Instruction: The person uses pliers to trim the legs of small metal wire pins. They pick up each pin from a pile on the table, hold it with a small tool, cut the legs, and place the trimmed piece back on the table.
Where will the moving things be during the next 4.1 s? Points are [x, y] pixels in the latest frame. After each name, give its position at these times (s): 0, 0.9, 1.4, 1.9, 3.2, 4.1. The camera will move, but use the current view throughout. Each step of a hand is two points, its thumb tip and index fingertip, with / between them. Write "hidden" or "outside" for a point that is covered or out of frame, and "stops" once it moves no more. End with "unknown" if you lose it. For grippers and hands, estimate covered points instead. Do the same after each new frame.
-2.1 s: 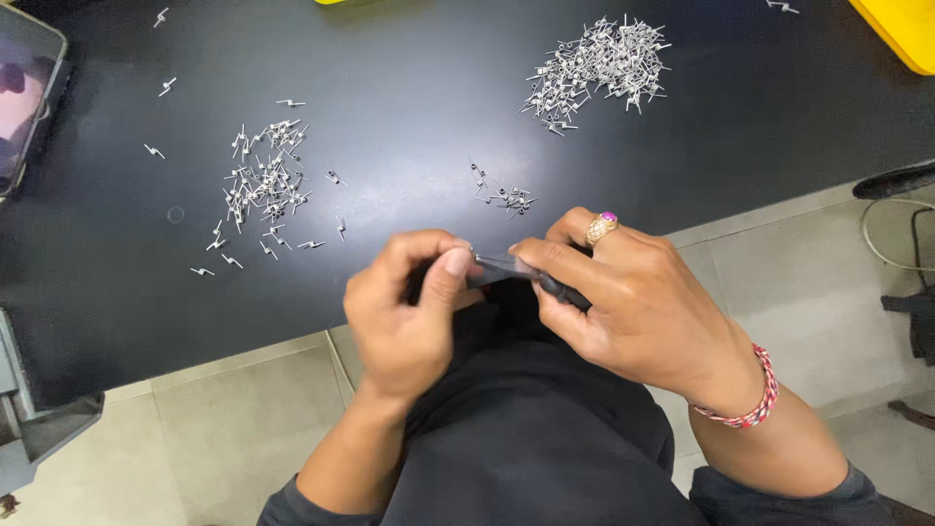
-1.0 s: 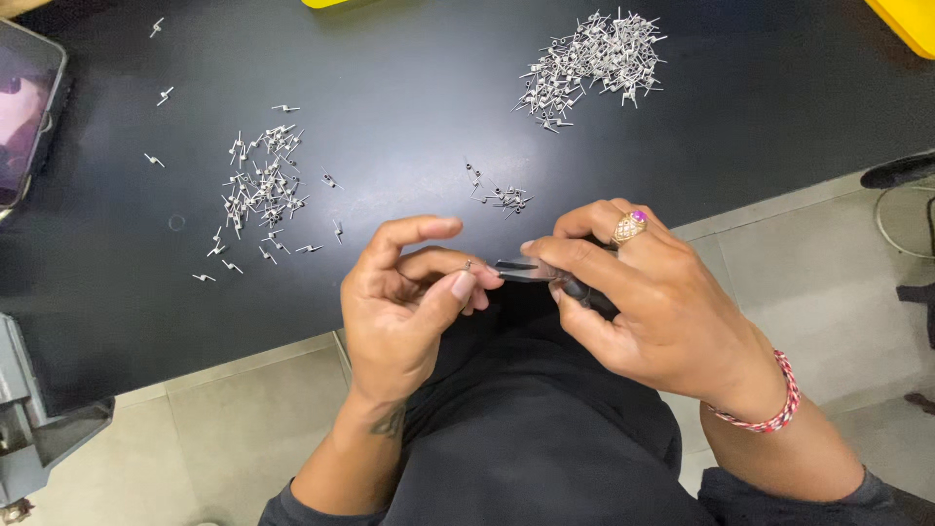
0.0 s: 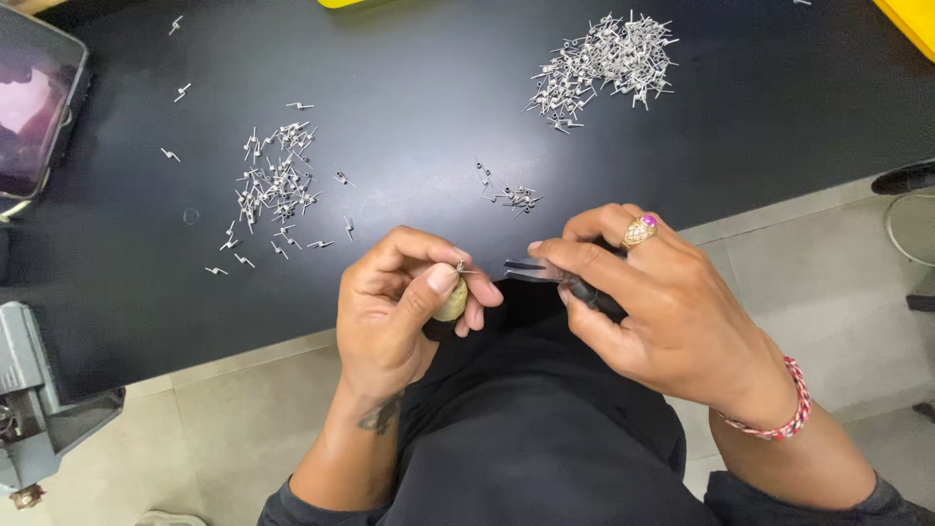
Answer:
black-handled pliers: [570, 283] [543, 316] [560, 319] [548, 335] [572, 219] [620, 240]
small black and cream pin-holding tool: [447, 304] [450, 333] [426, 318] [414, 346] [319, 293] [464, 303]
small coiled wire pin: [462, 269] [473, 312] [466, 318] [478, 344] hidden hidden
left hand: [447, 269]/[459, 267] [460, 297]/[482, 277] [461, 318]/[457, 308] [472, 341]/[468, 335] [352, 266]/[356, 259] [509, 280]/[506, 275]
right hand: [570, 276]/[539, 252] [551, 301]/[518, 298] [557, 313]/[531, 289] [552, 329]/[521, 304] [587, 216]/[558, 213] [568, 222]/[588, 229]

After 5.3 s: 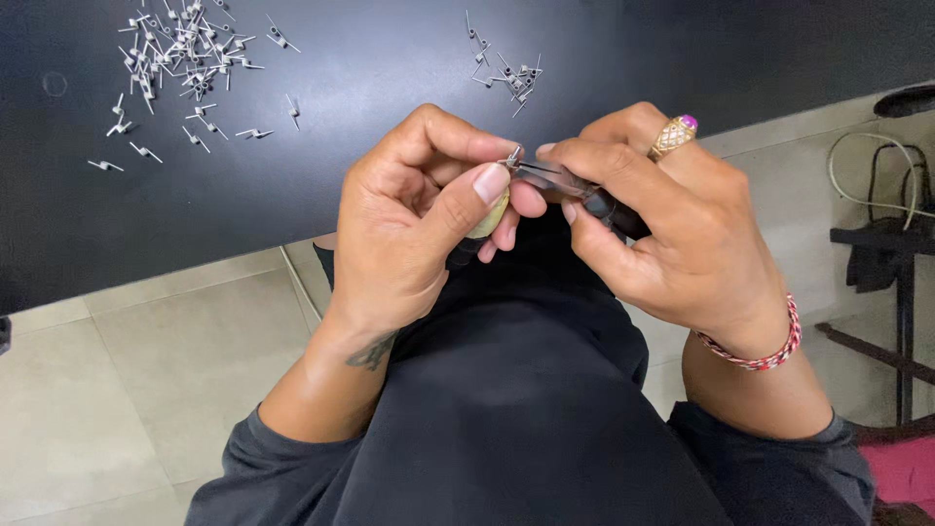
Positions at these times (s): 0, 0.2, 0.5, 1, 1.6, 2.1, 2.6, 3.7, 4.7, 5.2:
black-handled pliers: [592, 197] [595, 204] [593, 201] [584, 195] [577, 215] [583, 222] [595, 225] [485, 27] [648, 93] [656, 143]
small black and cream pin-holding tool: [481, 222] [459, 193] [453, 202] [450, 204] [427, 201] [444, 212] [435, 220] [181, 160] [487, 155] [442, 155]
small coiled wire pin: [513, 159] [509, 160] [502, 158] [494, 155] [491, 173] [497, 193] [494, 206] hidden hidden hidden
small coiled wire pin: hidden hidden hidden hidden hidden hidden hidden hidden [556, 121] [505, 125]
left hand: [499, 174]/[499, 169] [508, 188]/[519, 151] [505, 184]/[496, 149] [497, 182]/[489, 156] [486, 186]/[466, 163] [484, 203]/[479, 201] [490, 219]/[482, 205] [221, 100]/[223, 99] [534, 142]/[526, 102] [491, 134]/[499, 125]
right hand: [571, 185]/[552, 155] [586, 195]/[560, 170] [588, 196]/[556, 168] [580, 193]/[548, 161] [576, 209]/[546, 181] [576, 210]/[551, 202] [595, 209]/[564, 186] [489, 57]/[483, 19] [557, 131]/[607, 106] [605, 153]/[600, 126]

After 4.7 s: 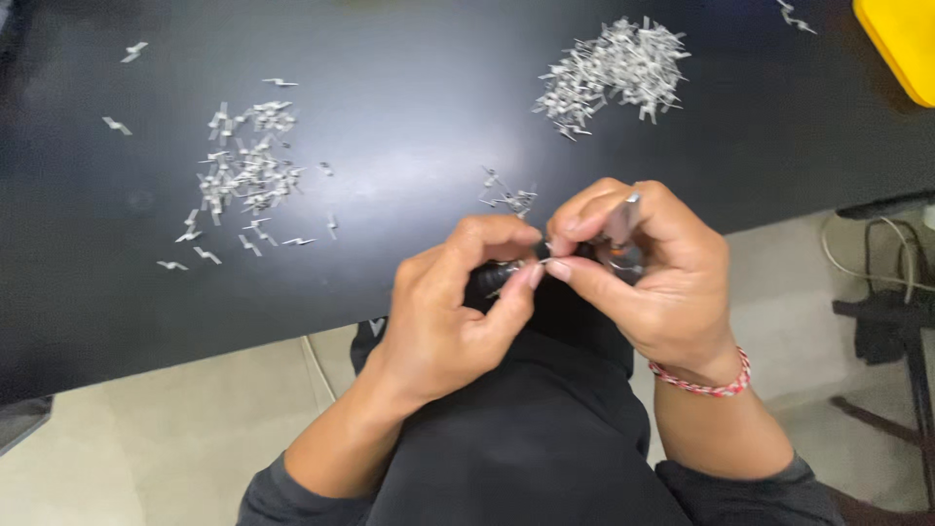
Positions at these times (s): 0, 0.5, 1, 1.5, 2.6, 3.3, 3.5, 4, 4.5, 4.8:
black-handled pliers: [619, 238] [628, 276] [559, 278] [561, 287] [571, 308] [493, 172] [478, 171] [595, 260] [612, 271] [584, 273]
small black and cream pin-holding tool: [494, 278] [458, 280] [469, 305] [452, 274] [477, 316] [259, 275] [358, 257] [470, 292] [487, 293] [482, 295]
small coiled wire pin: [548, 256] [507, 253] [491, 251] [490, 246] [496, 282] [309, 140] stops
small coiled wire pin: hidden hidden hidden hidden hidden hidden hidden [537, 270] [540, 275] [502, 251]
left hand: [531, 268]/[525, 239] [496, 265]/[503, 257] [478, 266]/[481, 264] [488, 262]/[484, 239] [490, 295]/[489, 287] [292, 239]/[271, 179] [388, 263]/[384, 225] [520, 274]/[525, 271] [526, 277]/[534, 272] [493, 260]/[494, 255]
right hand: [550, 260]/[588, 247] [588, 282]/[583, 260] [557, 271]/[533, 246] [576, 285]/[542, 255] [573, 298]/[547, 291] [513, 187]/[493, 168] [508, 182]/[482, 163] [543, 264]/[556, 264] [572, 273]/[574, 262] [581, 268]/[558, 243]

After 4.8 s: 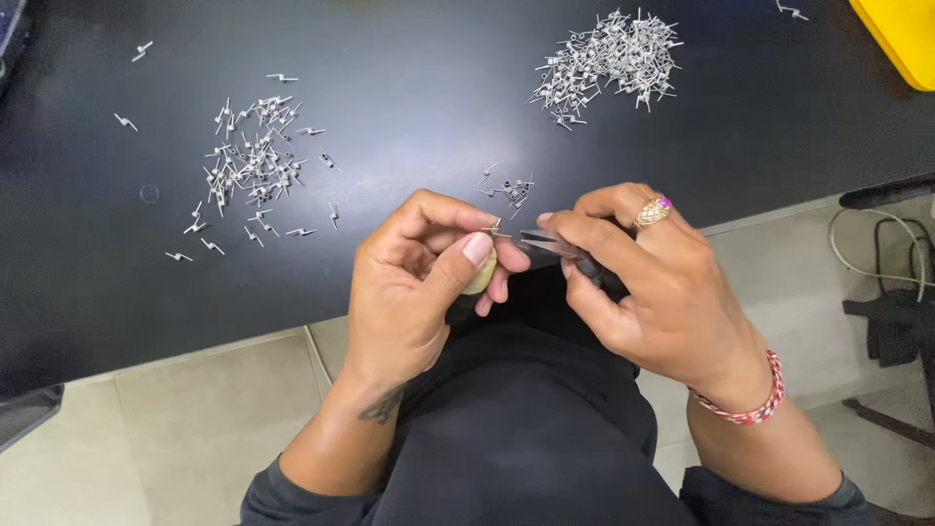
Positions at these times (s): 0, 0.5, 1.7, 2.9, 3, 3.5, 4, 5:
black-handled pliers: [577, 254] [564, 264] [581, 278] [474, 180] [491, 167] [570, 223] [554, 252] [550, 263]
small black and cream pin-holding tool: [476, 275] [451, 259] [451, 281] [299, 233] [370, 239] [456, 267] [453, 283] [439, 265]
small coiled wire pin: [495, 231] [500, 237] [493, 265] hidden hidden hidden hidden hidden
small coiled wire pin: hidden hidden hidden hidden hidden [514, 240] [473, 227] [477, 231]
left hand: [487, 239]/[487, 235] [489, 235]/[487, 241] [496, 274]/[484, 241] [332, 217]/[328, 191] [403, 233]/[401, 205] [489, 250]/[485, 227] [458, 235]/[467, 231] [479, 251]/[471, 223]
right hand: [574, 250]/[551, 225] [565, 260]/[536, 239] [580, 274]/[554, 248] [503, 180]/[475, 169] [501, 182]/[479, 163] [521, 245]/[535, 223] [546, 247]/[519, 223] [553, 264]/[524, 234]

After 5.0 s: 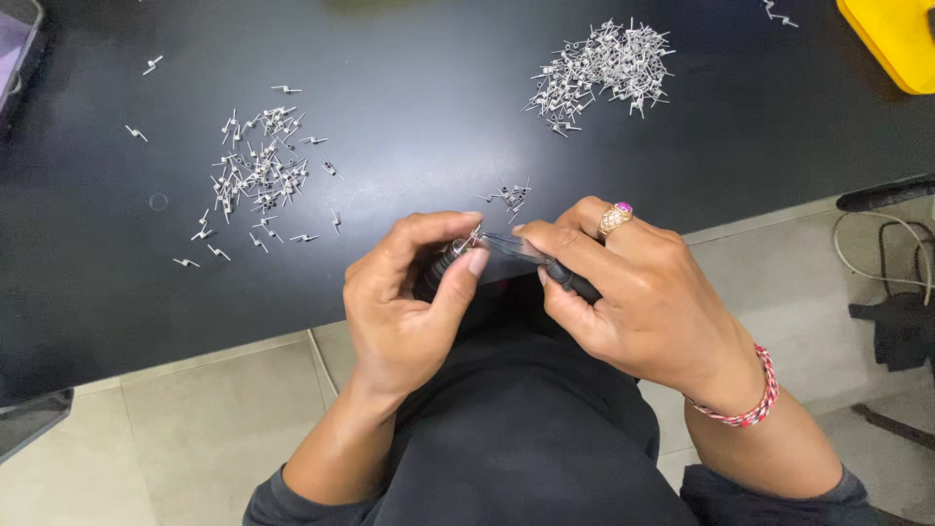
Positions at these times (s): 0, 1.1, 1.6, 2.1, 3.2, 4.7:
black-handled pliers: [548, 264] [576, 227] [474, 210] [585, 207] [548, 256] [541, 297]
small black and cream pin-holding tool: [440, 267] [341, 263] [350, 254] [453, 272] [456, 291] [446, 321]
small coiled wire pin: hidden hidden hidden [517, 243] [480, 236] [474, 287]
left hand: [478, 253]/[470, 226] [341, 226]/[342, 213] [370, 253]/[362, 226] [499, 257]/[503, 251] [467, 244]/[474, 238] [461, 273]/[490, 250]
right hand: [551, 266]/[523, 237] [574, 227]/[566, 218] [508, 205]/[471, 196] [532, 231]/[550, 216] [539, 254]/[515, 232] [550, 288]/[519, 290]

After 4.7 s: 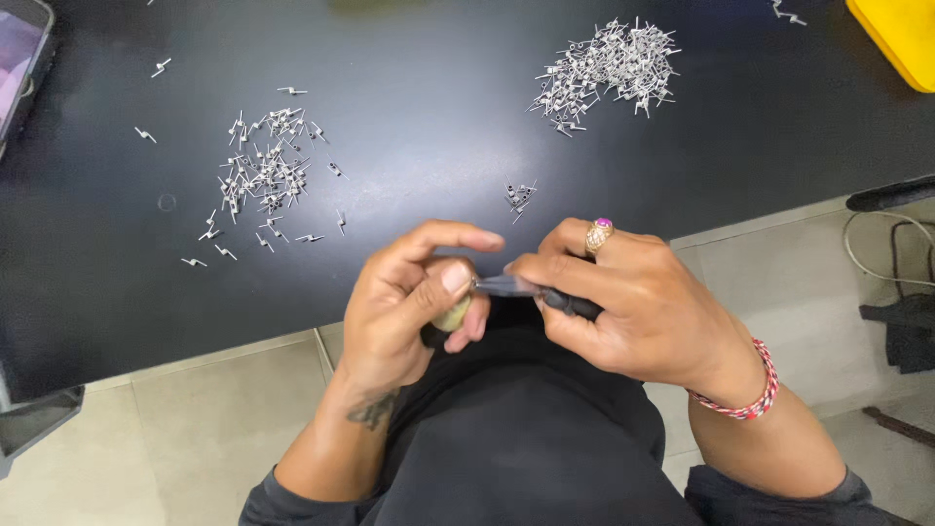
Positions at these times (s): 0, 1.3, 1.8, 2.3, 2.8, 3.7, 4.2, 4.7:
black-handled pliers: [542, 294] [532, 203] [579, 184] [630, 201] [609, 226] [569, 252] [559, 260] [552, 276]
small black and cream pin-holding tool: [447, 317] [292, 258] [280, 226] [452, 280] [483, 275] [471, 275] [450, 259] [430, 270]
small coiled wire pin: hidden hidden hidden [556, 235] [541, 255] [491, 223] [493, 225] [485, 243]
left hand: [461, 269]/[491, 247] [318, 244]/[298, 209] [280, 241]/[285, 218] [500, 271]/[507, 253] [527, 261]/[521, 251] [483, 235]/[478, 228] [491, 246]/[493, 217] [473, 241]/[475, 251]
right hand: [551, 285]/[520, 287] [547, 197]/[525, 195] [576, 184]/[564, 176] [566, 231]/[595, 212] [556, 248]/[578, 236] [563, 252]/[539, 222] [562, 260]/[538, 240] [559, 277]/[529, 255]

